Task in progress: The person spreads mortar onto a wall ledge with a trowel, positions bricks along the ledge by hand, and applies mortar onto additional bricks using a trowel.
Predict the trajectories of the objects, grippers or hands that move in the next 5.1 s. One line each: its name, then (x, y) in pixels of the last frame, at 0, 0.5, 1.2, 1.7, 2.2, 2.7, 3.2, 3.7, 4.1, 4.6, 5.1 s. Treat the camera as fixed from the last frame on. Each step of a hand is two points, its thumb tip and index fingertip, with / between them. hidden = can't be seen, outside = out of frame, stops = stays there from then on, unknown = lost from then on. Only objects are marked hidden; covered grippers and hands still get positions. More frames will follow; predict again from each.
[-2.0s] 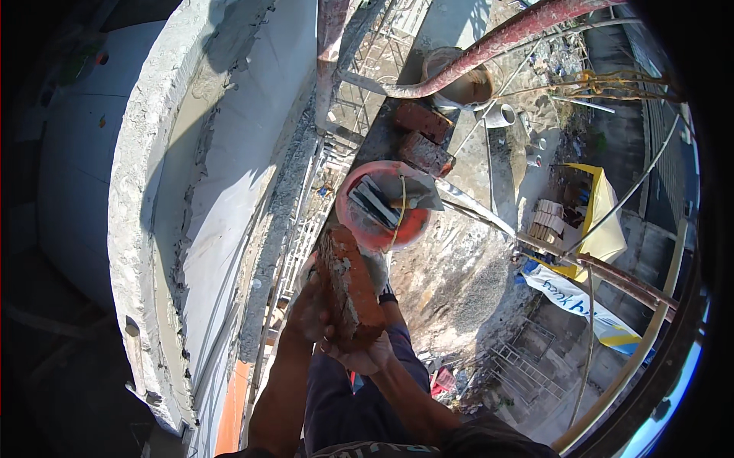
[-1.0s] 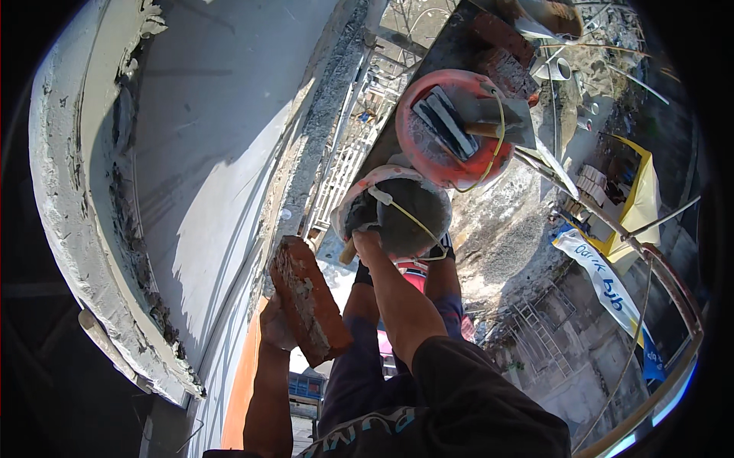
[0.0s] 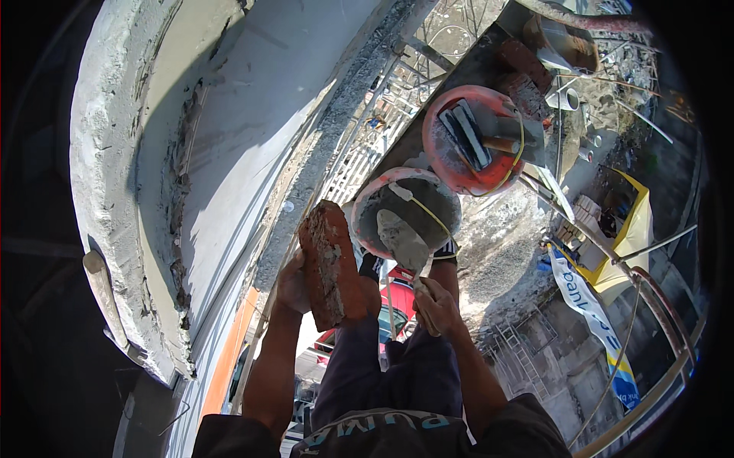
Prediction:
orange-red brick: (331, 264) (352, 262) (345, 224) (356, 232) (345, 205) (352, 219) (340, 218) (345, 230) (338, 222) (349, 214) (339, 202)
wooden-handled oval trowel: (405, 248) (386, 221) (431, 291) (433, 199) (430, 255) (439, 187) (420, 283) (434, 188) (438, 275) (406, 268) (410, 229)
left hand: (297, 254)/(323, 242) (312, 241)/(346, 229) (306, 202)/(338, 193) (319, 205)/(355, 195) (311, 187)/(342, 175) (317, 194)/(351, 190) (310, 199)/(342, 190) (315, 201)/(343, 202) (311, 199)/(336, 199) (320, 198)/(346, 190) (315, 193)/(346, 188)
right hand: (419, 293)/(416, 287) (389, 282)/(404, 256) (444, 320)/(452, 302) (475, 264)/(478, 229) (456, 301)/(467, 272) (456, 267)/(465, 235) (454, 324)/(460, 295) (484, 262)/(478, 226) (498, 328)/(491, 290) (437, 325)/(444, 291) (413, 273)/(422, 257)

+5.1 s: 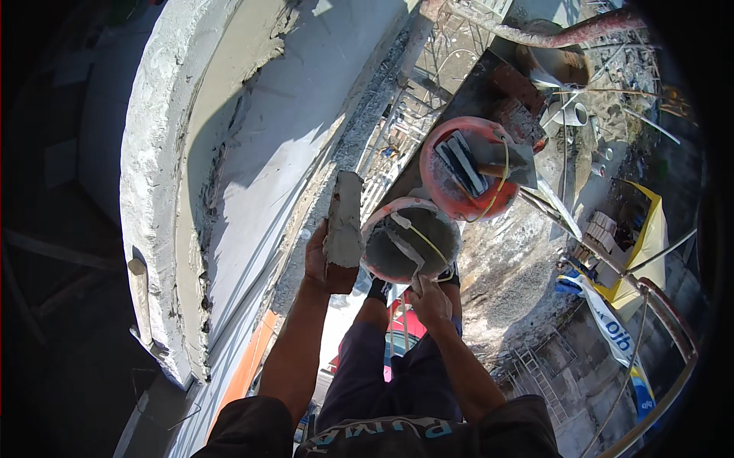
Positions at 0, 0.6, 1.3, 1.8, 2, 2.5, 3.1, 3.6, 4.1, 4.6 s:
orange-red brick: (343, 231) (394, 216) outside outside outside outside outside outside outside outside
left hand: (322, 223)/(350, 219) (350, 188)/(399, 187) (128, 166)/(133, 136) (187, 46)/(161, 27) (198, 47)/(170, 28) (210, 55)/(177, 24) (211, 52)/(169, 19) (214, 51)/(167, 15) outside outside
right hand: (413, 295)/(423, 280) (420, 263)/(371, 237) outside outside outside outside outside outside outside outside

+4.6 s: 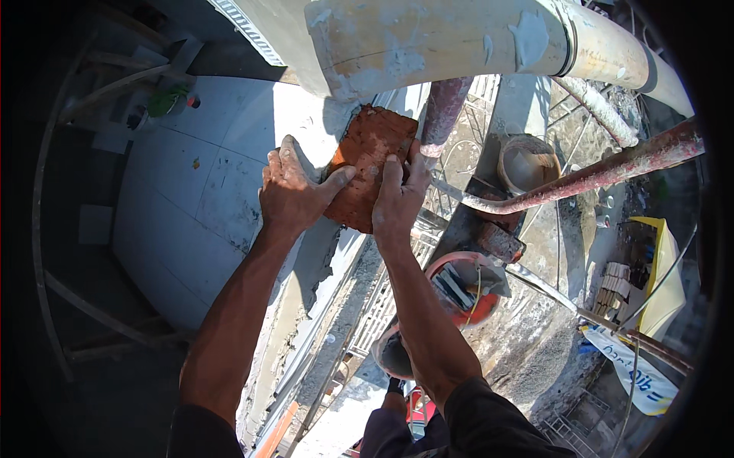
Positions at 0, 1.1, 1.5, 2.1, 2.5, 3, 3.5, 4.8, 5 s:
left hand: (350, 176)/(283, 141) (346, 172)/(276, 137) (347, 172)/(278, 139) (344, 173)/(275, 139) (345, 172)/(275, 136) (343, 169)/(276, 136) (343, 169)/(277, 131) (336, 170)/(271, 139) (334, 167)/(274, 134)
right hand: (393, 160)/(416, 145) (406, 154)/(401, 149) (471, 162)/(448, 179) (473, 158)/(449, 176) (476, 255)/(459, 272) (420, 257)/(417, 257) (398, 210)/(411, 184) (402, 205)/(412, 182) (423, 230)/(421, 213)

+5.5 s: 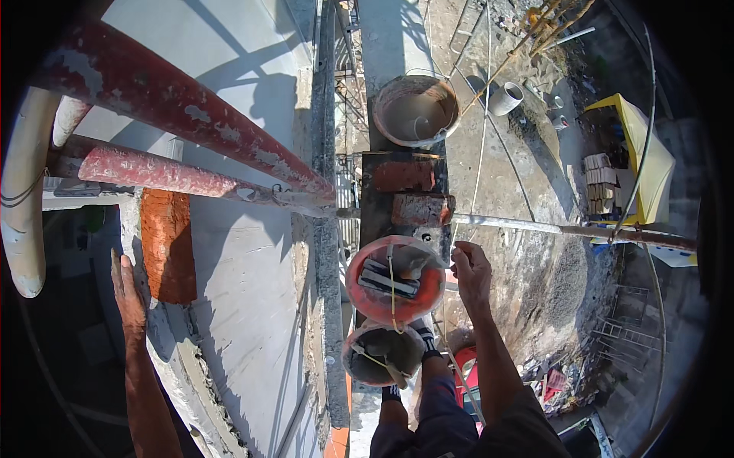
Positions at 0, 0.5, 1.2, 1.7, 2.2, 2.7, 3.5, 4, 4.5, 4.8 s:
dark mortar-stained brick: (422, 210) (415, 210) (428, 211) (433, 378) (331, 399) (313, 408) (313, 420) (321, 423) (317, 424) (310, 423)
wooden-handled oval trowel: (387, 361) (387, 361) (387, 361) (387, 361) (387, 361) (383, 348) (378, 350) (383, 383) (352, 391) (362, 399)
left hand: (121, 261)/(115, 250) (97, 269)/(99, 253) (84, 274)/(87, 257) (368, 415)/(345, 378) (325, 406)/(323, 394) (296, 413)/(313, 399) (297, 422)/(312, 403) (306, 416)/(321, 404) (299, 414)/(322, 405) (290, 413)/(314, 404)
right hand: (457, 252)/(456, 247) (431, 220)/(440, 203) (430, 227)/(447, 202) (436, 403)/(435, 366) (361, 396)/(375, 373) (386, 365)/(395, 356) (374, 358)/(377, 360) (402, 426)/(403, 408) (381, 421)/(376, 402) (394, 417)/(386, 405)

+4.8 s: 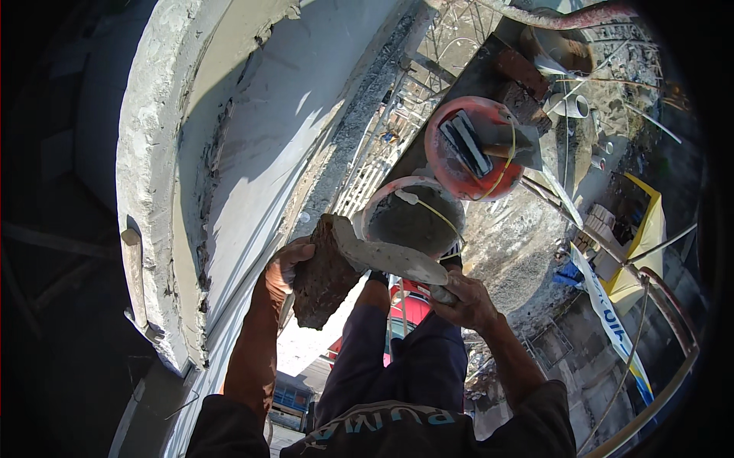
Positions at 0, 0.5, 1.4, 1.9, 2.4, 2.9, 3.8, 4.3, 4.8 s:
dark mortar-stained brick: (327, 273) (340, 291) (402, 270) (428, 253) (419, 296) (407, 317) (369, 317) (382, 318) (371, 301)
wooden-handled oval trowel: (399, 262) (446, 253) (487, 228) (521, 215) (477, 225) (406, 267) (469, 294) (401, 246) (429, 278)
left hand: (306, 246)/(336, 246) (333, 278)/(353, 260) (383, 280)/(387, 232) (386, 282)/(391, 249) (356, 302)/(378, 249) (346, 315)/(377, 261) (304, 297)/(332, 244) (318, 303)/(363, 242) (311, 292)/(345, 232)
right hand: (433, 302)/(437, 282) (460, 324)/(462, 296) (424, 292)/(453, 261) (456, 280)/(488, 248) (461, 296)/(463, 276) (423, 298)/(415, 274) (483, 301)/(487, 276) (442, 279)/(443, 256) (482, 294)/(476, 273)

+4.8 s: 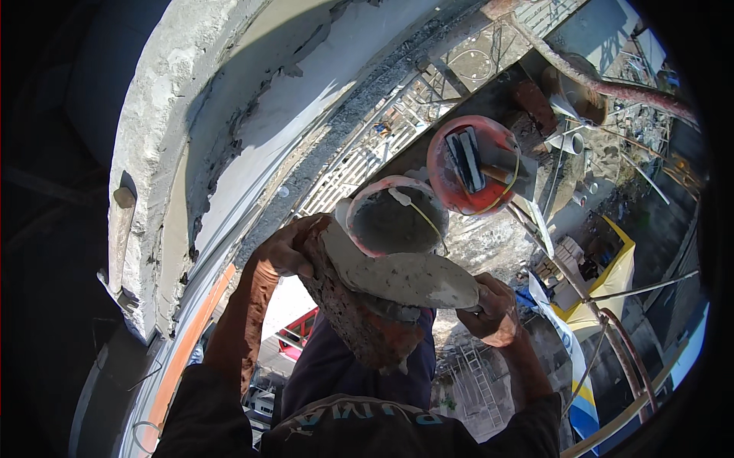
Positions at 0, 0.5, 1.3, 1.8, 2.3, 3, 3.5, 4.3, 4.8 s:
dark mortar-stained brick: (359, 295) (341, 278) (367, 292) (351, 279) (354, 270) (345, 232) (368, 182) (388, 6) outside
wooden-handled oval trowel: (416, 282) (455, 304) (404, 266) (430, 284) (472, 271) (431, 251) (420, 255) (390, 264) (390, 264)
left hand: (303, 278)/(342, 222) (300, 271)/(335, 218) (311, 273)/(346, 222) (312, 258)/(343, 209) (298, 233)/(324, 193) (298, 238)/(314, 199) (311, 228)/(325, 180) (318, 107)/(327, 80) (299, 93)/(334, 98)
right hand: (461, 305)/(461, 285) (486, 315)/(487, 300) (427, 297)/(432, 275) (449, 309)/(454, 291) (494, 299)/(501, 285) (428, 303)/(443, 280) (382, 255)/(394, 216) (417, 45)/(401, 39) (388, 26)/(379, 28)

